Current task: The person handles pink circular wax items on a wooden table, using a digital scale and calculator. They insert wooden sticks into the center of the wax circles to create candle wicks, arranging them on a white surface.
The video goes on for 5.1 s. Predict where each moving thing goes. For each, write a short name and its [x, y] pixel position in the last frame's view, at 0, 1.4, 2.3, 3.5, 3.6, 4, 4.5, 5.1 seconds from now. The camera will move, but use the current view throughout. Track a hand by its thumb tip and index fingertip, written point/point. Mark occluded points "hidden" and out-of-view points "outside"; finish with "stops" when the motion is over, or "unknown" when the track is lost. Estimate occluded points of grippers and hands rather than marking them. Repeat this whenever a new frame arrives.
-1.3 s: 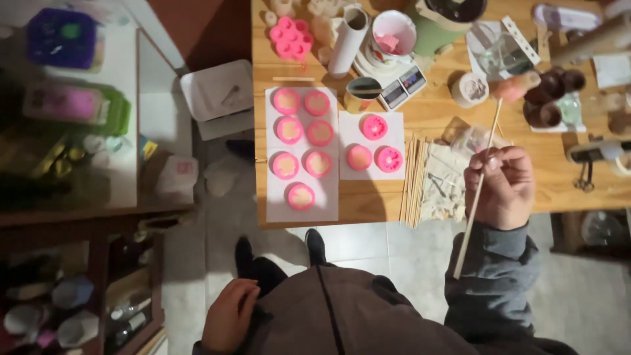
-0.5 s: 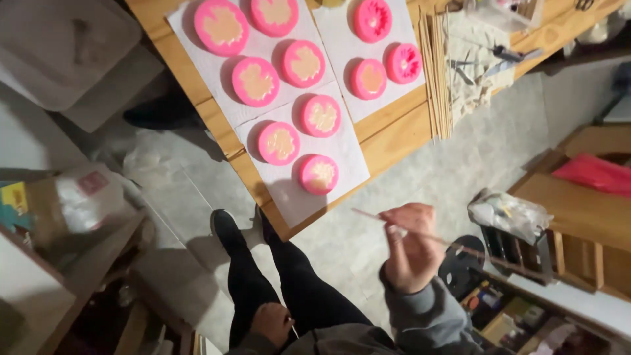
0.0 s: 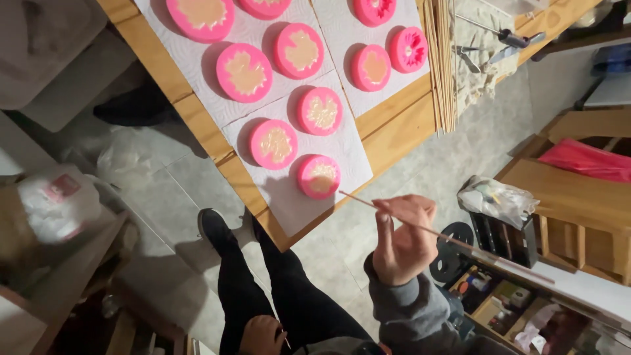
thin wooden skewer: [444, 238] [420, 220] [372, 145] stops
bunch of wooden skewers: [443, 61] [443, 61] [443, 61] [470, 40] [476, 40] [468, 43] [493, 123] [598, 197]
left hand: [286, 332]/[280, 327] [284, 324]/[279, 321] [277, 316]/[277, 311] [454, 116]/[450, 91] [448, 111]/[452, 92] [450, 79]/[424, 77] [449, 154]/[452, 164] [503, 222]/[505, 218]
right hand: [377, 209]/[380, 206] [353, 198]/[360, 190] [444, 135]/[468, 134] [425, 94]/[418, 113] [428, 93]/[423, 111] [434, 102]/[425, 121] [428, 133]/[434, 141] [518, 177]/[523, 174]

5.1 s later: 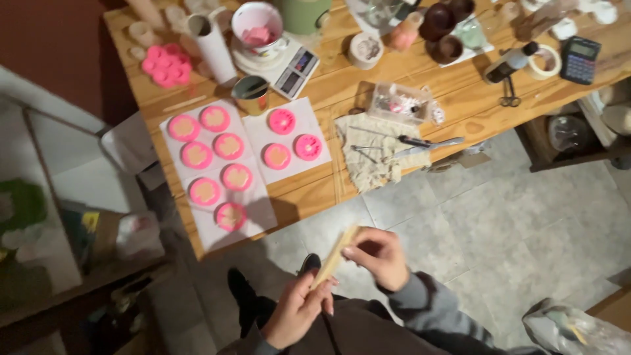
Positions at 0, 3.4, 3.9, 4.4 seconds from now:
bunch of wooden skewers: [329, 263] hidden [121, 273] [108, 155]
right hand: [347, 253]/[350, 251] [221, 125]/[224, 114] [234, 130]/[235, 129] [134, 164]/[135, 161]

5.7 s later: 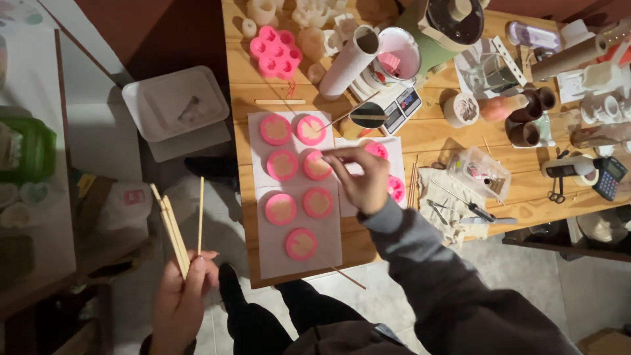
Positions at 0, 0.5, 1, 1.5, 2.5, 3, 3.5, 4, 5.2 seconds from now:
bunch of wooden skewers: [180, 247] [190, 255] [190, 260] [190, 262] [284, 219] [209, 232] [206, 239] [207, 238] [289, 217]
thin wooden skewer: [340, 156] [309, 114] stops
thin wooden skewer: hidden hidden hidden hidden [321, 216] [315, 158] [312, 160] [310, 160] [304, 155]
left hand: [200, 265]/[212, 257] [207, 274]/[220, 264] [210, 276]/[223, 268] [210, 279]/[223, 271] [283, 243]/[286, 251] [218, 258]/[237, 258] [215, 263]/[235, 263] [216, 263]/[237, 264] [283, 250]/[284, 256]
right hand: [325, 159]/[330, 154] [297, 125]/[300, 121] [297, 127]/[297, 123] [294, 131]/[296, 121] [322, 221]/[321, 216] [296, 171]/[295, 165] [295, 172]/[292, 167] [292, 178]/[294, 165] [397, 196]/[394, 190]

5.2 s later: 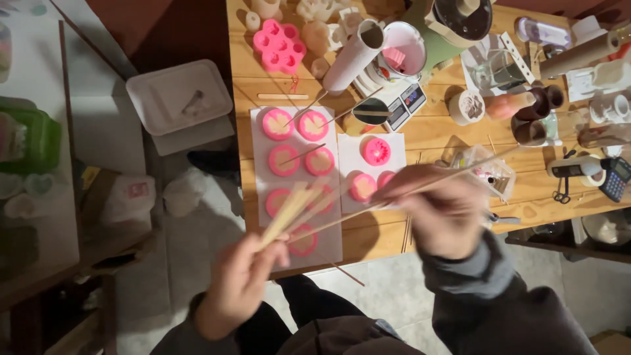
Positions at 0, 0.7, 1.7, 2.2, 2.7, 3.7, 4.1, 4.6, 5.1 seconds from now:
bunch of wooden skewers: [284, 219] [170, 263] [273, 242] [229, 224] [196, 254] [191, 252] [234, 334] outside outside
thin wooden skewer: [404, 195] [350, 161] [360, 155] stops
thin wooden skewer: hidden hidden [325, 221] [442, 194] [352, 210] [374, 228] stops
left hand: [277, 252]/[278, 258] [190, 284]/[202, 273] [259, 272]/[265, 278] [229, 252]/[244, 241] [206, 274]/[221, 266] [202, 279]/[213, 265] [246, 339]/[250, 336] outside outside
right hand: [393, 199]/[390, 193] [352, 163]/[352, 158] [348, 230]/[343, 214] [409, 202]/[409, 196] [345, 214]/[341, 206] [367, 230]/[369, 208] outside outside outside

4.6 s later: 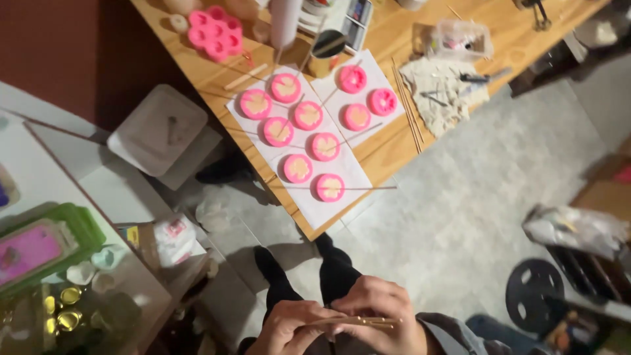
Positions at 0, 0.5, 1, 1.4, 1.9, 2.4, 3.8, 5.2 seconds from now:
bunch of wooden skewers: [340, 322] [324, 319] [246, 280] [249, 286] stops
thin wooden skewer: hidden [396, 338] [371, 224] [350, 178] [345, 177] [346, 177] [347, 181] [345, 183]
left hand: [334, 328]/[344, 325] [318, 332]/[328, 329] [253, 294]/[268, 286] [255, 300]/[270, 292] [257, 301]/[272, 294] stops
right hand: [332, 328]/[341, 311] [375, 338]/[380, 336] [331, 214]/[334, 209] [328, 179]/[331, 178] [325, 180]/[328, 178] [324, 181]/[327, 178] [322, 183]/[323, 181] [322, 184]/[321, 186]

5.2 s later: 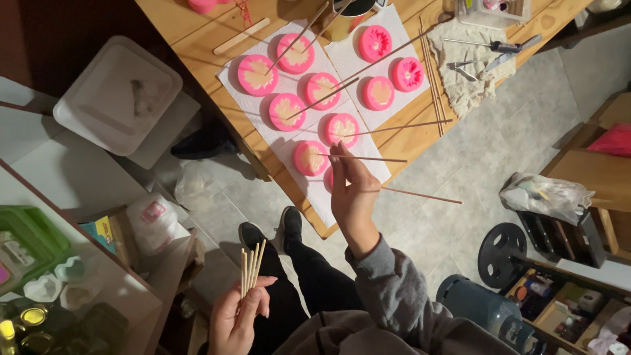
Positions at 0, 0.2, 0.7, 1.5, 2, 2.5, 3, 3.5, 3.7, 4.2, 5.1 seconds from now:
bunch of wooden skewers: [249, 277] [250, 278] [247, 276] [209, 275] [186, 255] [169, 334] outside [449, 230] [449, 169] [441, 143] [456, 123]
thin wooden skewer: [361, 158] [365, 164] [374, 172] hidden hidden hidden hidden hidden hidden [314, 178] hidden
thin wooden skewer: hidden hidden hidden [334, 345] outside [567, 188] [585, 235] [540, 162] [495, 139] [482, 125] [484, 128]
left hand: [256, 292]/[273, 282] [257, 292]/[274, 282] [255, 291]/[273, 281] [226, 305]/[259, 303] [222, 275]/[245, 269] [208, 327]/[226, 336] [258, 345]/[278, 351] [452, 245]/[461, 247] [459, 167]/[456, 159] [447, 138]/[438, 128] [465, 131]/[454, 138]
right hand: [333, 158]/[331, 160] [334, 160]/[338, 145] [340, 162]/[346, 145] [293, 302]/[298, 289] outside [528, 176]/[535, 172] [552, 218]/[549, 208] [537, 159]/[532, 151] [489, 135]/[484, 130] [467, 119]/[460, 123] [468, 126]/[463, 123]

